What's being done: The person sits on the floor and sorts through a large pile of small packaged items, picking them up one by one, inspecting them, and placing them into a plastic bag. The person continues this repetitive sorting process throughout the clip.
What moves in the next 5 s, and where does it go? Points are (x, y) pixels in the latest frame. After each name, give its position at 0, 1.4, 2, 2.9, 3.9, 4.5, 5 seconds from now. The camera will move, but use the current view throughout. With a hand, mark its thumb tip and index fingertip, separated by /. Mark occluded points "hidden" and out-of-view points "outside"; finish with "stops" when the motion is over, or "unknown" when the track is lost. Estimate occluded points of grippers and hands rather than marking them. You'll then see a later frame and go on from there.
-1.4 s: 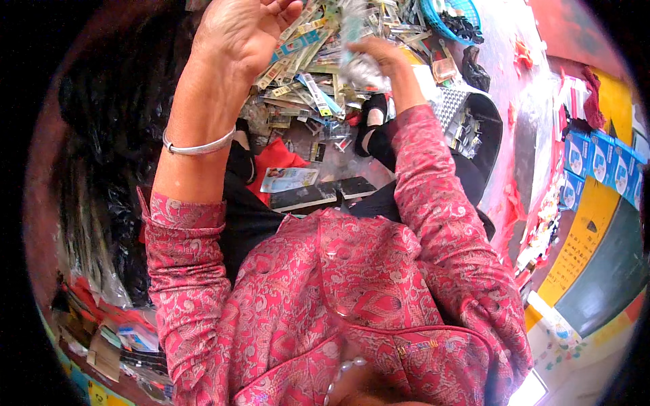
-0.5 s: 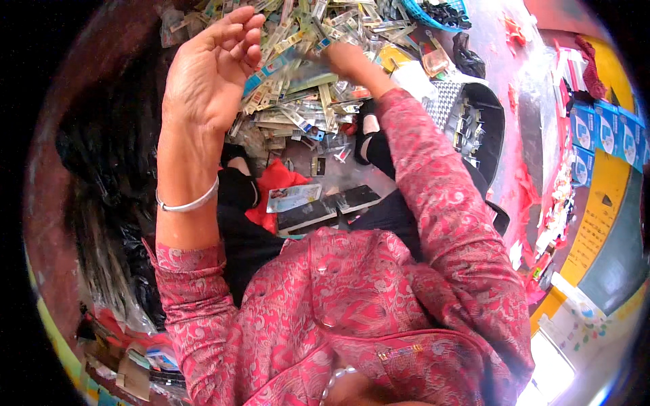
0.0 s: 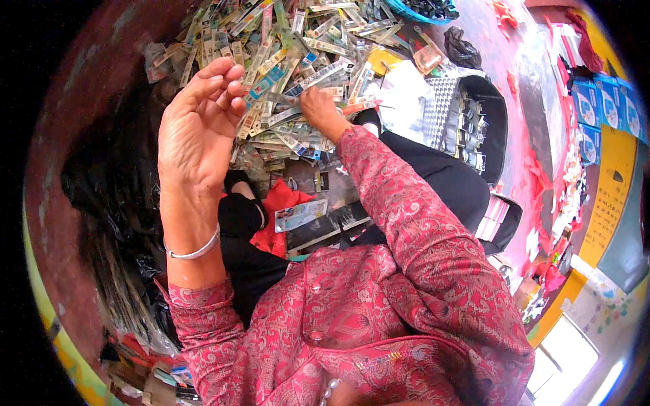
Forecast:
white cleaning rag: hidden (358, 52) (330, 143) (381, 119) (413, 37) (368, 38) (400, 30)
bundle of packaged toothbrushes: (297, 89) (301, 31) (261, 61) (315, 134) (293, 121) (299, 133) (264, 118)
left hand: (217, 79)/(226, 63) (207, 74)/(215, 60) (283, 98)/(295, 64) (341, 145)/(346, 125) (311, 104)/(327, 90) (320, 141)/(332, 93) (278, 103)/(291, 65)
right hand: (307, 105)/(308, 102) (330, 48)/(329, 38) (279, 121)/(276, 101) (340, 65)/(341, 38) outside (389, 6)/(391, 3) outside/(395, 10)

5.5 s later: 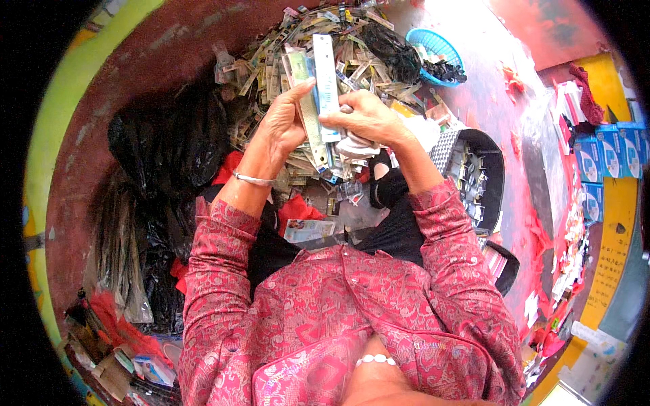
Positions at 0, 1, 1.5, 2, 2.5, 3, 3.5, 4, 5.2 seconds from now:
white cleaning rag: (356, 145) (386, 112) (400, 64) (398, 81) (363, 156) (367, 161) (334, 89) (370, 151) (382, 164)
bundle of packaged toothbrushes: (316, 101) (324, 107) (344, 142) (313, 111) (321, 102) (323, 106) (332, 148) (303, 111) (327, 104)
left hand: (311, 81)/(323, 80) (332, 103)/(336, 87) (356, 149)/(365, 128) (324, 103)/(329, 91) (324, 88)/(338, 77) (332, 98)/(342, 83) (354, 136)/(359, 118) (306, 83)/(303, 73) (330, 93)/(352, 74)
right hand: (323, 122)/(326, 118) (366, 85)/(369, 92) (405, 47)/(405, 45) (401, 52)/(401, 60) (324, 136)/(325, 137) (325, 128)/(326, 138) (344, 81)/(347, 73) (335, 125)/(352, 106) (343, 134)/(338, 139)

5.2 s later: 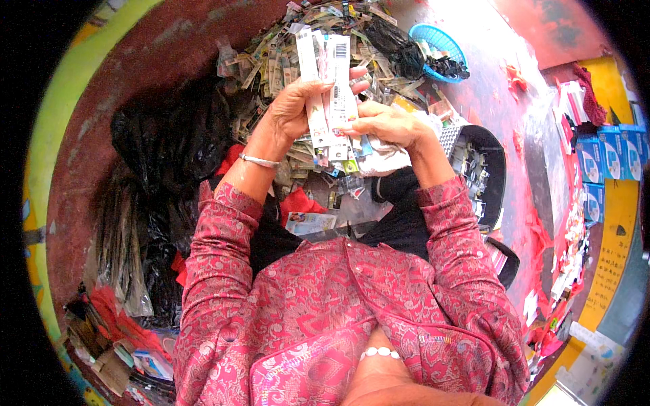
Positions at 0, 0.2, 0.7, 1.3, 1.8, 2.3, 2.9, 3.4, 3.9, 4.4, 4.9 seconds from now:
white cleaning rag: (384, 157) (395, 133) (326, 134) (339, 107) (368, 77) (376, 61) (329, 98) (344, 91) (332, 86) (392, 85) (388, 112)
bundle of packaged toothbrushes: (329, 96) (320, 99) (303, 98) (301, 81) (316, 87) (353, 134) (322, 103) (327, 97) (322, 106) (310, 98) (287, 83)
left hand: (332, 85)/(353, 67) (327, 87)/(336, 74) (306, 78)/(314, 72) (310, 68)/(313, 58) (321, 75)/(323, 59) (362, 131)/(368, 122) (322, 84)/(330, 78) (304, 55)/(321, 53) (316, 68)/(330, 69) (296, 71)/(307, 70) (263, 60)/(274, 57)
right hand: (344, 127)/(339, 132) (369, 97)/(368, 104) (325, 121)/(325, 112) (336, 100)/(346, 88) (383, 67)/(390, 64) (392, 51)/(397, 47) (330, 104)/(338, 80) (336, 102)/(337, 73) (344, 96)/(340, 87) (396, 71)/(392, 62) (391, 90)/(395, 92)

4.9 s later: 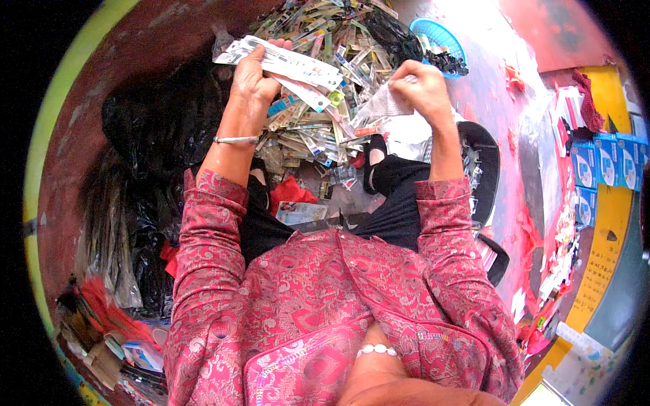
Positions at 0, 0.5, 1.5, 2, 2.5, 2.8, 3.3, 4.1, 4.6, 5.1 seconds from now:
white cleaning rag: (386, 103) (362, 138) (379, 148) (381, 40) (355, 73) (325, 110) (352, 54) (341, 135) (358, 129) (370, 136)
bundle of packaged toothbrushes: (283, 69) (318, 83) (319, 79) (334, 120) (329, 104) (299, 80) (309, 76) (312, 71) (327, 81) (335, 85)
left hand: (260, 45)/(272, 42) (315, 49)/(323, 51) (325, 64)/(337, 50) (349, 103)/(353, 96) (334, 80)/(345, 73) (305, 66)/(312, 56) (307, 61)/(308, 46) (314, 60)/(316, 51) (323, 68)/(329, 59) (331, 73)/(347, 62)
right hand: (391, 81)/(395, 83) (325, 102)/(338, 104) (352, 104)/(348, 114) (349, 62)/(353, 56) (369, 52)/(371, 51) (316, 102)/(323, 97) (355, 65)/(359, 60) (315, 110)/(333, 85) (344, 94)/(342, 97) (353, 99)/(339, 99)

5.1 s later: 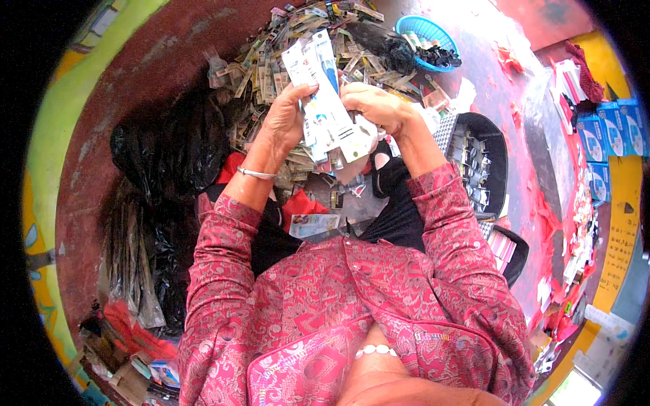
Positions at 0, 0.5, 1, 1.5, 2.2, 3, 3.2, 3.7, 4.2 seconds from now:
white cleaning rag: (364, 142) (363, 143) (363, 134) (367, 95) (355, 81) (382, 46) (316, 109) (401, 52) (316, 84)
bundle of packaged toothbrushes: (323, 97) (299, 91) (302, 95) (294, 90) (318, 106) (331, 124) (323, 142) (304, 112) (305, 116)
left hand: (316, 87)/(332, 73) (306, 80)/(308, 66) (305, 79)/(311, 71) (301, 78)/(313, 75) (329, 109)/(335, 96) (342, 130)/(346, 115) (341, 132)/(344, 112) (318, 109)/(320, 101) (304, 89)/(318, 83)
right hand: (341, 108)/(329, 110) (335, 121)/(341, 125) (351, 108)/(349, 106) (373, 69)/(368, 61) (367, 62)/(362, 46) (398, 28)/(399, 31) (308, 108)/(312, 93) (407, 35)/(405, 44) (317, 80)/(322, 77)

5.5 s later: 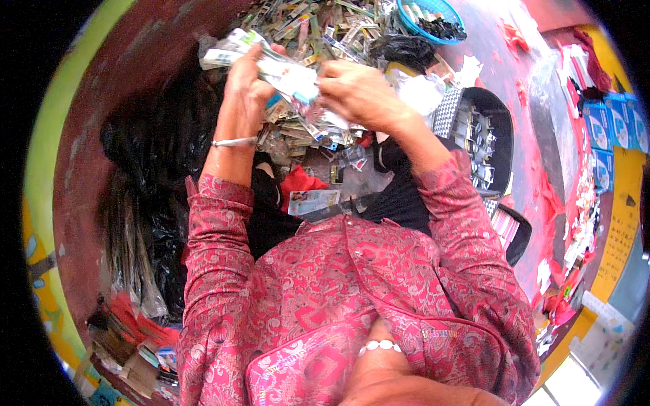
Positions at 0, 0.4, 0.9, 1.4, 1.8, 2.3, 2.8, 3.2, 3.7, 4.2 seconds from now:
white cleaning rag: (330, 114) (341, 98) (375, 75) (440, 85) (391, 80) (375, 125) (342, 108) (356, 82) (466, 61) (372, 68)
bundle of packaged toothbrushes: (266, 69) (278, 65) (292, 82) (291, 77) (331, 101) (283, 67) (271, 58) (277, 50) (270, 66) (332, 97)
left hand: (263, 45)/(275, 45) (276, 38)/(284, 39) (290, 37)/(297, 41) (299, 53)/(306, 47) (345, 90)/(365, 83) (280, 44)/(285, 44) (245, 41)/(259, 35) (245, 46)/(261, 37) (271, 40)/(276, 42) (345, 88)/(355, 82)
right hand: (324, 95)/(329, 86) (318, 72)/(327, 75) (362, 53)/(358, 51) (425, 62)/(418, 61) (371, 58)/(370, 58) (339, 99)/(344, 102) (326, 82)/(324, 94) (357, 47)/(351, 50) (460, 35)/(452, 27) (364, 42)/(362, 50)

